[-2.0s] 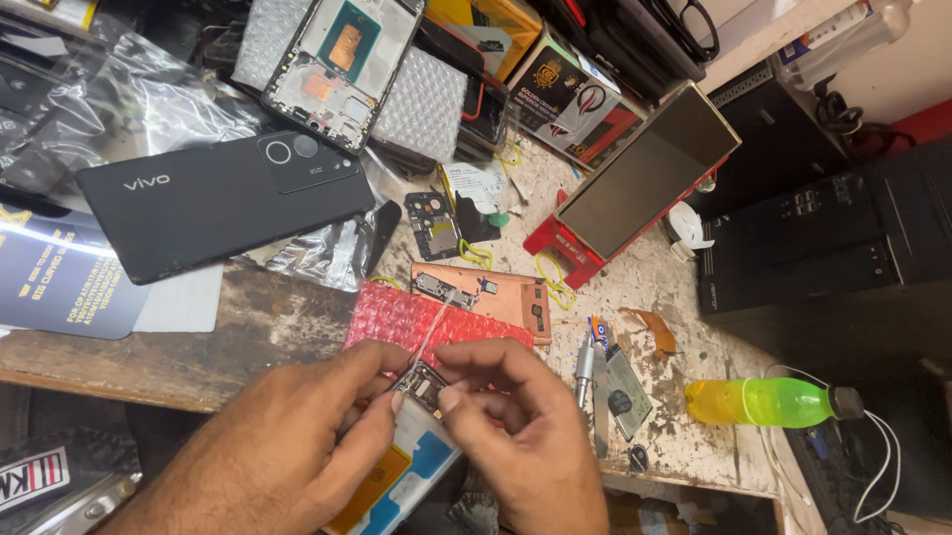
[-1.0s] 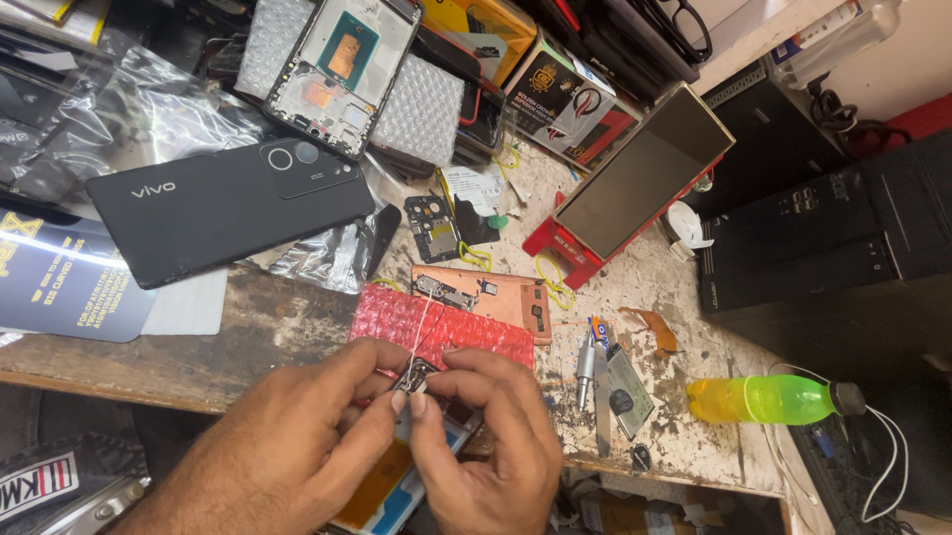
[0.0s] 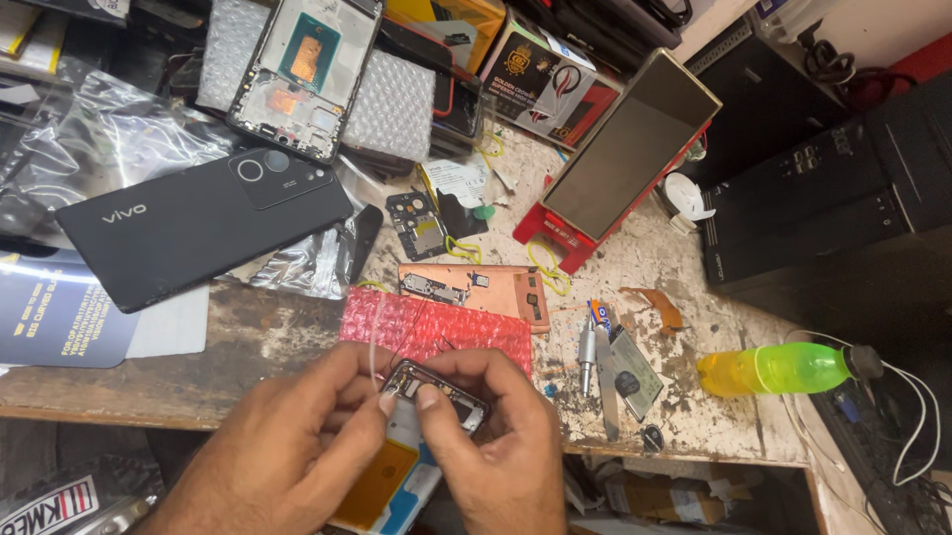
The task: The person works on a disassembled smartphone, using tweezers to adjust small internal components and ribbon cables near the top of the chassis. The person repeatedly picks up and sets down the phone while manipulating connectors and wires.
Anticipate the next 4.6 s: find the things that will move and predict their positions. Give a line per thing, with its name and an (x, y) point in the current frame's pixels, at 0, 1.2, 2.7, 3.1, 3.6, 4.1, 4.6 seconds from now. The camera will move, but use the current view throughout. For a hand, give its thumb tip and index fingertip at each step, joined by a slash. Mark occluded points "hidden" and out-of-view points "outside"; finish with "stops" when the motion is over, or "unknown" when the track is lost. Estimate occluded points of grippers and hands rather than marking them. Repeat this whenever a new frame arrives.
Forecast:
phone chassis with orange and blue battery bay: (379, 481) (339, 403) (360, 297) stops
left hand: (380, 412)/(387, 370) (312, 280)/(360, 242) (384, 412)/(384, 307) (377, 402)/(365, 309) (375, 402)/(362, 301) (374, 402)/(361, 297) (374, 402)/(362, 291)
right hand: (425, 398)/(433, 374) (494, 369)/(497, 334) (430, 407)/(425, 373) (434, 407)/(421, 380) (429, 414)/(425, 374) (441, 406)/(436, 385) (433, 403)/(433, 383)

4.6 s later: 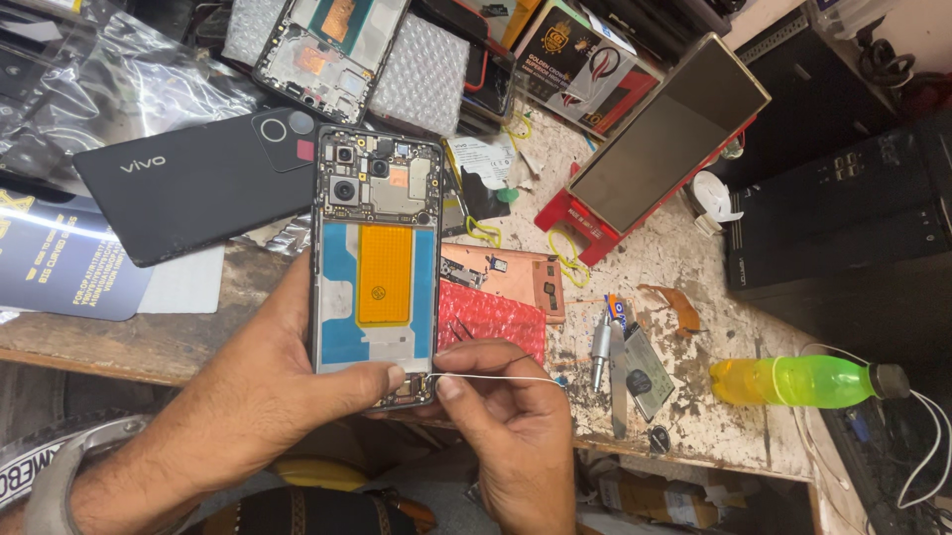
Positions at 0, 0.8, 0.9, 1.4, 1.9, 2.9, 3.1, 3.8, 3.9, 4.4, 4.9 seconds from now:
left hand: (388, 376)/(383, 262) (388, 371)/(382, 257) (389, 373)/(381, 260) (392, 375)/(373, 244) (392, 373)/(359, 246) (397, 376)/(353, 244) (400, 377)/(357, 249) (389, 380)/(361, 248) (388, 383)/(363, 244) (392, 369)/(357, 259) (392, 361)/(355, 246)
right hand: (447, 383)/(448, 363) (448, 401)/(458, 379) (442, 401)/(460, 379) (446, 392)/(460, 377) (438, 382)/(451, 367) (442, 384)/(459, 353) (438, 385)/(459, 349) (438, 383)/(461, 340) stops

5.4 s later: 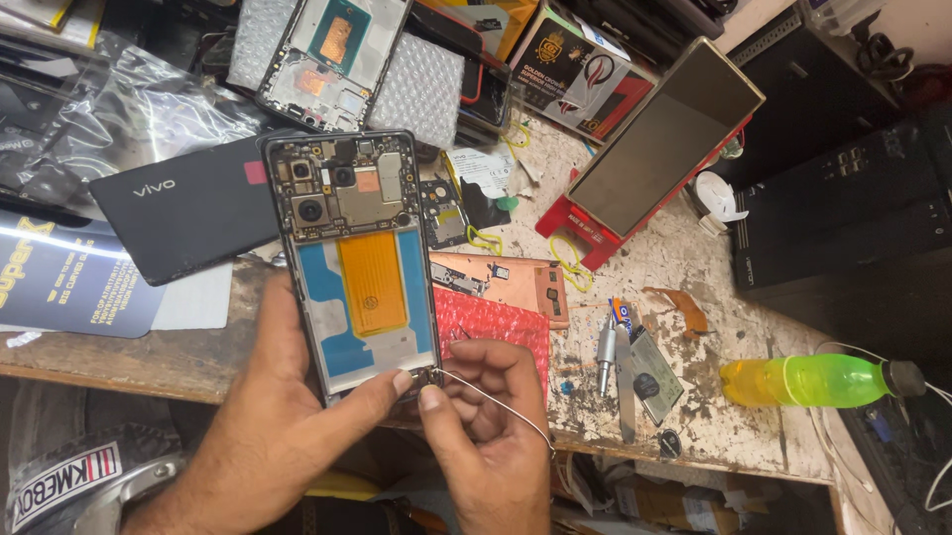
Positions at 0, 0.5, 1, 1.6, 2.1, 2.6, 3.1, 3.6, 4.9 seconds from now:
phone chassis with orange and blue battery bay: (355, 275) (354, 281) (339, 293) (322, 299) (319, 300) (318, 293) (333, 294) (346, 287) (382, 315)
left hand: (393, 381)/(347, 265) (390, 382)/(342, 278) (382, 403)/(329, 306) (386, 404)/(302, 282) (388, 402)/(305, 285) (384, 401)/(303, 287) (379, 397)/(320, 295) (390, 391)/(344, 276) (268, 287)/(320, 268)
right hand: (430, 393)/(460, 346) (430, 393)/(454, 352) (425, 400)/(434, 358) (427, 398)/(434, 369) (423, 398)/(429, 373) (428, 392)/(428, 366) (421, 389)/(424, 366) (431, 401)/(438, 353) (500, 383)/(505, 338)

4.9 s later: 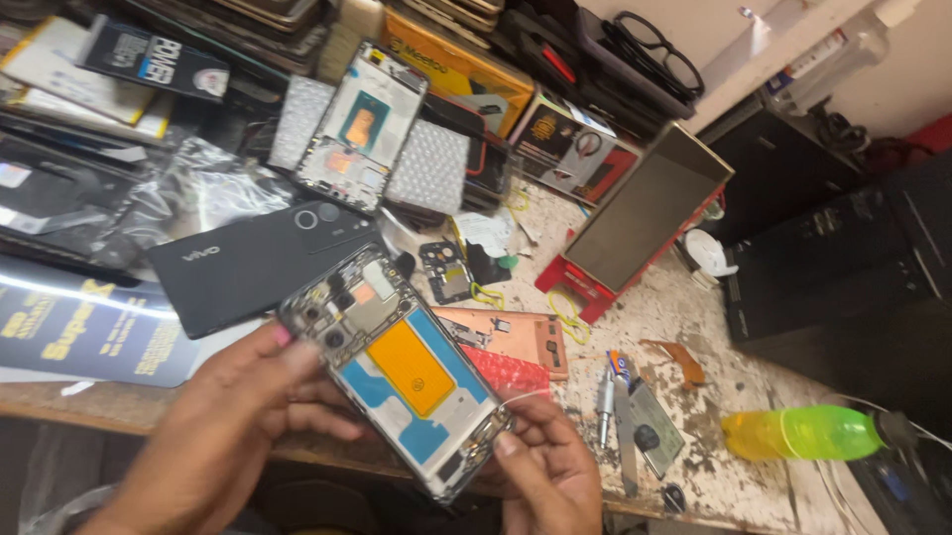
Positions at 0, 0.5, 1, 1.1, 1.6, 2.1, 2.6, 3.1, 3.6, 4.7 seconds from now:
phone chassis with orange and blue battery bay: (396, 372) (389, 506) (397, 497) (393, 493) (432, 414) (434, 403) (424, 401) (434, 404) (416, 405) (385, 369)
left hand: (300, 345)/(344, 329) (350, 522)/(367, 489) (366, 513)/(386, 470) (369, 525)/(388, 475) (406, 440)/(430, 387) (413, 428)/(436, 374) (401, 443)/(420, 381) (409, 438)/(431, 381) (392, 423)/(410, 360) (355, 384)/(358, 329)
right hand: (504, 438)/(509, 394) (517, 419)/(510, 386) (518, 449)/(511, 404) (516, 454)/(514, 408) (530, 425)/(522, 387) (512, 400)/(514, 367) (512, 401)/(508, 373) (516, 408)/(517, 369) (511, 380)/(526, 325) (465, 190)/(465, 181)

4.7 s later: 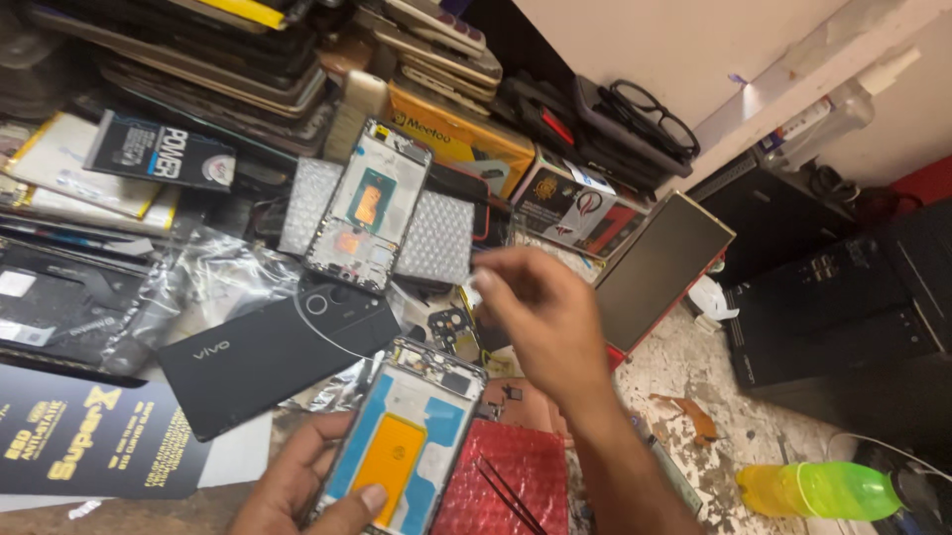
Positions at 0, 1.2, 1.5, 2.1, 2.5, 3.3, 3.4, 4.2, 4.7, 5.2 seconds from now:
phone chassis with orange and blue battery bay: (399, 453) (453, 470) (444, 481) (479, 489) stops
black tweezers: (510, 498) (634, 503) outside outside (632, 521) (605, 518) (640, 521) outside outside outside
silver phone frame with teal and copper patch: (367, 205) (367, 205) (367, 205) (367, 205) (366, 208) (371, 240) (375, 323) outside outside outside
left hand: (373, 488)/(371, 421) (468, 476)/(457, 419) (477, 476)/(489, 420) (489, 439)/(497, 390) (381, 196)/(346, 178) (381, 228)/(376, 185) (384, 315)/(379, 269) outside/(444, 502) outside/(439, 517) outside/(441, 522)
right hand: (483, 281)/(481, 268) (641, 504)/(644, 478) (656, 525)/(661, 493) outside/(673, 506) outside/(652, 520) outside/(620, 513) (635, 526)/(631, 491) outside/(505, 509) outside outside

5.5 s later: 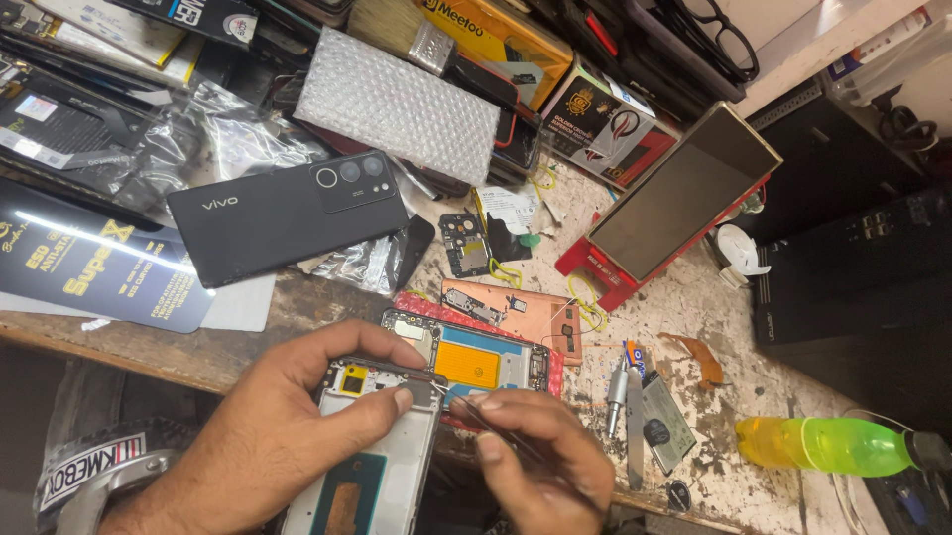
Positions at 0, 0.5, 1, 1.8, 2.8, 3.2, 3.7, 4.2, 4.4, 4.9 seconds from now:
black tweezers: (506, 438) (536, 468) (486, 480) (496, 480) (516, 485) (523, 476) (527, 481) (527, 481) (530, 486) (531, 491)
silver phone frame with teal and copper patch: (361, 477) (358, 478) (349, 482) (346, 488) (347, 485) (344, 489) stops
left hand: (404, 407)/(415, 379) (406, 408)/(413, 378) (408, 412)/(406, 387) (412, 416)/(407, 395) (411, 424)/(404, 397) (409, 431)/(402, 407) (408, 442)/(407, 415) stops
right hand: (485, 441)/(489, 415) (492, 459)/(505, 431) (466, 466)/(477, 456) (470, 458)/(481, 457) (475, 461)/(487, 458) (475, 461)/(484, 454) (479, 467)/(485, 462) (470, 469)/(484, 465) (468, 469)/(488, 466) (468, 480)/(482, 455)

